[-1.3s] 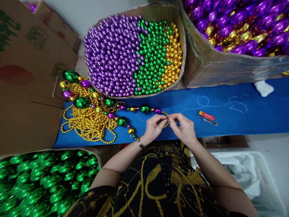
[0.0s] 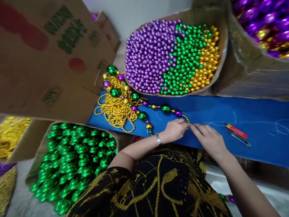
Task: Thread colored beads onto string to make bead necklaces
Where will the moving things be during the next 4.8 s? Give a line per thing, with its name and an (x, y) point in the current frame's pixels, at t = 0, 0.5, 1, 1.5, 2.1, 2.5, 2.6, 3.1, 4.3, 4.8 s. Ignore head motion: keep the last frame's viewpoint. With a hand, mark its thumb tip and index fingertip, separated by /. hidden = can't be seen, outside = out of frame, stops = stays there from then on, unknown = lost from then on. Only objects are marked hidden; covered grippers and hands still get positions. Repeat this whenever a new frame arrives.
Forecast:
left hand: (186, 128)/(187, 128) (183, 133)/(181, 130) (192, 136)/(190, 134) (196, 132)/(198, 127) (200, 132)/(198, 128) (201, 128)/(196, 129) (201, 128)/(196, 129) stops
right hand: (198, 131)/(190, 125) (220, 135)/(218, 133) (204, 149)/(202, 147) (202, 164)/(200, 166) (206, 168)/(203, 169) (203, 165)/(201, 168) (202, 165)/(200, 167) (200, 163)/(197, 165) (200, 162)/(197, 163) (200, 158)/(197, 160)

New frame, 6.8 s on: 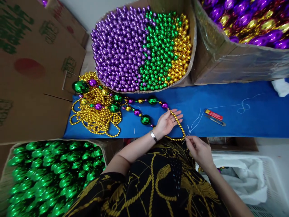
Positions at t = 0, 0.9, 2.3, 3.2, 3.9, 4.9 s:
left hand: (171, 110)/(177, 111) (172, 111)/(177, 112) (168, 108)/(173, 111) (166, 106)/(172, 106) (166, 107)/(168, 112) (164, 100)/(168, 109)
right hand: (186, 139)/(185, 140) (184, 137)/(185, 132) (181, 135)/(179, 130) (171, 134)/(171, 126) (171, 108)/(164, 100) (163, 135)/(162, 130)

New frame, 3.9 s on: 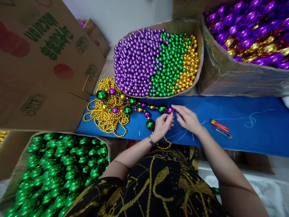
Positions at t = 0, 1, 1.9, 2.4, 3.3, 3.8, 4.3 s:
gold, green and purple bead necklace: (151, 108) (152, 109) (153, 106) (159, 105) (158, 104) (158, 103) (154, 105)
small metal thread snips: (224, 133) (224, 133) (224, 133) (224, 133) (224, 133) (209, 131) (198, 129)
left hand: (172, 113)/(174, 118) (171, 106)/(174, 116) (176, 111)/(177, 116) (180, 115)/(180, 116) (176, 114)/(175, 116) (178, 112)/(175, 116) (175, 113)/(174, 112)
right hand: (177, 115)/(171, 107) (167, 140)/(167, 135) (180, 121)/(179, 119) (182, 110)/(183, 113) (218, 101)/(222, 98) (222, 134)/(220, 131) (200, 131)/(197, 126)

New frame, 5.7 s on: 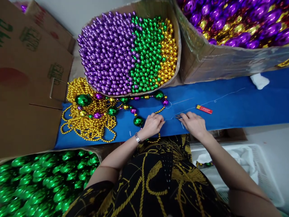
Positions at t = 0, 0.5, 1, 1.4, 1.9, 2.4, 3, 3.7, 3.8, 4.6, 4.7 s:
small metal thread snips: (179, 117) (175, 117) (177, 117) (178, 118) (180, 118) (180, 118) (180, 118) (180, 113) (181, 115) (172, 109) (172, 109)
left hand: (164, 122)/(162, 123) (164, 122)/(162, 123) (165, 120)/(161, 119) (161, 110)/(163, 105) (162, 108)/(163, 105) (162, 109)/(163, 105) (166, 107)/(165, 103) (166, 104)/(168, 102) (163, 107)/(165, 105) (167, 113)/(166, 114) (167, 114)/(165, 114)
right hand: (180, 119)/(182, 116) (176, 119)/(177, 118) (176, 116)/(176, 111) (170, 104)/(170, 105) (176, 94)/(177, 96) (178, 97)/(178, 95) (174, 103)/(173, 101) (185, 117)/(180, 113) (185, 116)/(180, 112) (167, 111)/(166, 108) (167, 111)/(167, 108)

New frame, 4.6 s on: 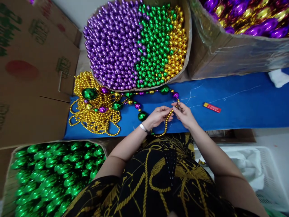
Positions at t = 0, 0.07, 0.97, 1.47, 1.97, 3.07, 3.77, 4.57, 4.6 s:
small metal thread snips: (178, 105) (178, 105) (178, 105) (179, 112) (179, 113) (185, 114) (181, 115) (178, 110) (178, 110)
left hand: (173, 110)/(171, 111) (173, 111)/(170, 111) (174, 114)/(176, 109) (173, 114)/(175, 109) (173, 115)/(175, 109) (174, 114)/(176, 108) (174, 114)/(178, 109) (171, 113)/(171, 111) (171, 113)/(171, 112)
right hand: (173, 108)/(171, 105) (173, 108)/(172, 104) (174, 107)/(172, 106) (179, 115)/(178, 111) (178, 116)/(178, 110) (183, 118)/(180, 112) (179, 117)/(176, 114) (179, 108)/(175, 111) (179, 108)/(175, 111)

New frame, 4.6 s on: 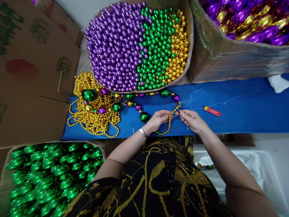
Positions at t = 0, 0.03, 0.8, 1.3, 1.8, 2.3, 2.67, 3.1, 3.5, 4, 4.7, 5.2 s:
left hand: (171, 116)/(171, 114) (171, 116)/(171, 115) (172, 116)/(171, 115) (168, 115)/(171, 114) (168, 110)/(171, 114) (172, 115)/(171, 114) (170, 115)/(170, 115) (167, 114)/(168, 114) (168, 115)/(168, 114) (167, 115)/(169, 114) stops
right hand: (179, 112)/(175, 114) (179, 111)/(175, 114) (179, 111)/(176, 114) (178, 111)/(175, 114) (179, 111)/(176, 114) (179, 111)/(176, 113) (178, 111)/(175, 113) (175, 111)/(174, 114) (175, 112)/(175, 114) (177, 115)/(178, 112) (171, 114)/(170, 115) (169, 114)/(168, 113)

